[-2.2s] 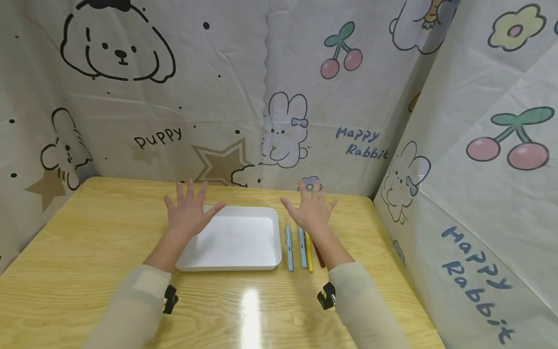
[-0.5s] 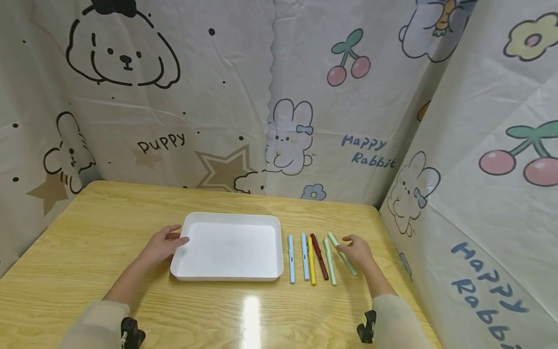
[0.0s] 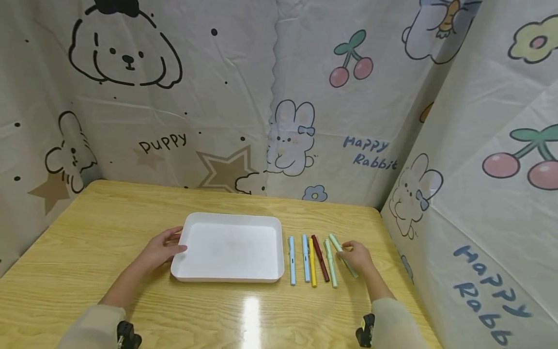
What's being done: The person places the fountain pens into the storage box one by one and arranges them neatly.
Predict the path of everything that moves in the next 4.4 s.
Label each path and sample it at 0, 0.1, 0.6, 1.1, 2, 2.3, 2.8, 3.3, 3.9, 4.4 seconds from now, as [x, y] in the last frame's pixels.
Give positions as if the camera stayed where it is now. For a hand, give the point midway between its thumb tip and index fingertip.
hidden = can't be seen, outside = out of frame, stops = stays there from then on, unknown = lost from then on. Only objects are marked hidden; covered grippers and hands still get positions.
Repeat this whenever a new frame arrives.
light green fountain pen: [344, 256] [344, 256] [343, 256] [342, 254] [348, 248] [345, 245] [341, 241] [335, 239] [327, 239] [321, 239]
right hand: [338, 247] [338, 248] [337, 247] [336, 247] [338, 241] [335, 239] [332, 235] [325, 234] [317, 235] [310, 236]

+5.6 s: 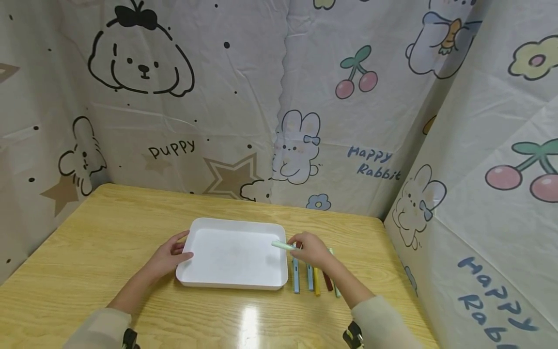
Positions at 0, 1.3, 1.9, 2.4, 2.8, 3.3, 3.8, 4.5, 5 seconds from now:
light green fountain pen: [296, 249] [266, 260] [257, 263] [249, 267] [243, 271] [239, 276] stops
right hand: [288, 247] [257, 257] [249, 261] [241, 264] [236, 268] [231, 272] [231, 273] [234, 268] [243, 259]

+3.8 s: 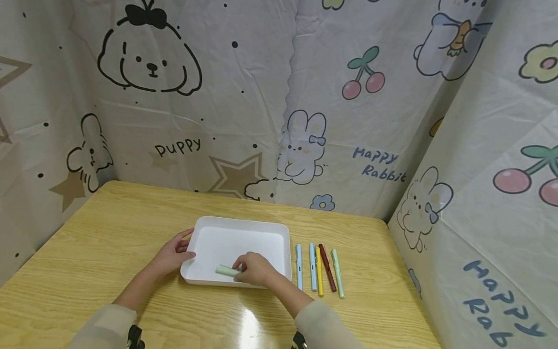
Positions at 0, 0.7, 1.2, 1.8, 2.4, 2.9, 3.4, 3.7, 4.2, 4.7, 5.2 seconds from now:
right hand: [235, 272] [238, 267] [248, 258] [271, 244] [299, 239] [326, 243] [336, 251] [335, 253] [334, 256] [335, 256] [339, 256]

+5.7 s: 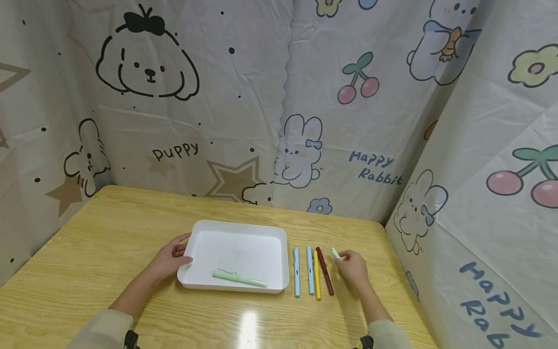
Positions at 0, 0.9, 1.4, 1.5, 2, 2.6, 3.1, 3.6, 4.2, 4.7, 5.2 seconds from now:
light green fountain pen: [346, 269] [331, 260] [324, 257] [323, 257] [319, 256] [311, 254] [303, 254] [296, 252] [285, 254] [274, 255] [263, 258]
right hand: [335, 256] [319, 249] [312, 248] [311, 248] [307, 248] [299, 248] [291, 247] [284, 248] [274, 249] [262, 250] [252, 252]

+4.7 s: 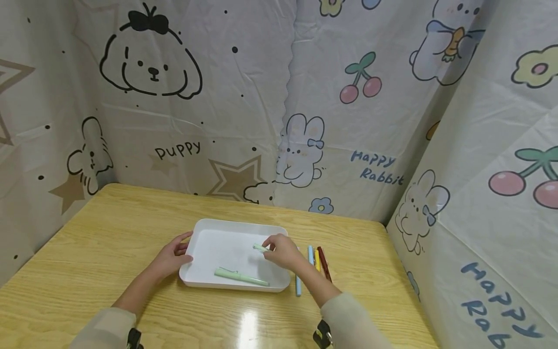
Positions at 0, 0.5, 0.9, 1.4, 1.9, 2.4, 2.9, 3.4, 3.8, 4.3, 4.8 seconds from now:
light green fountain pen: [276, 254] [265, 257] [259, 259] [252, 262] [249, 264] [247, 267] stops
right hand: [264, 249] [253, 251] [248, 254] [241, 257] [236, 260] [234, 262] [233, 261] [231, 261] [232, 262] [236, 257] [246, 250]

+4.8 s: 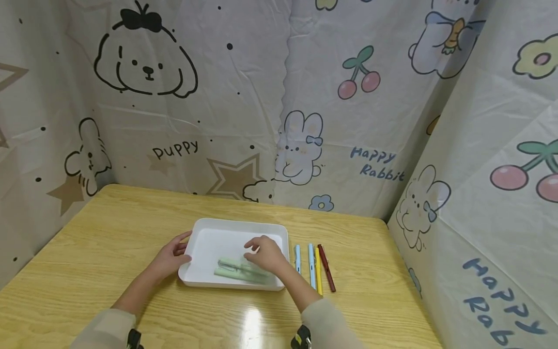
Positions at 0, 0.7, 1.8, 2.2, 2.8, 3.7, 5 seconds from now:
dark red fountain pen: [326, 268] [326, 268] [326, 268] [326, 268] [327, 268] [330, 268] [324, 255]
right hand: [245, 249] [269, 239] [308, 237] [322, 245] [324, 253] [324, 257] [315, 247]

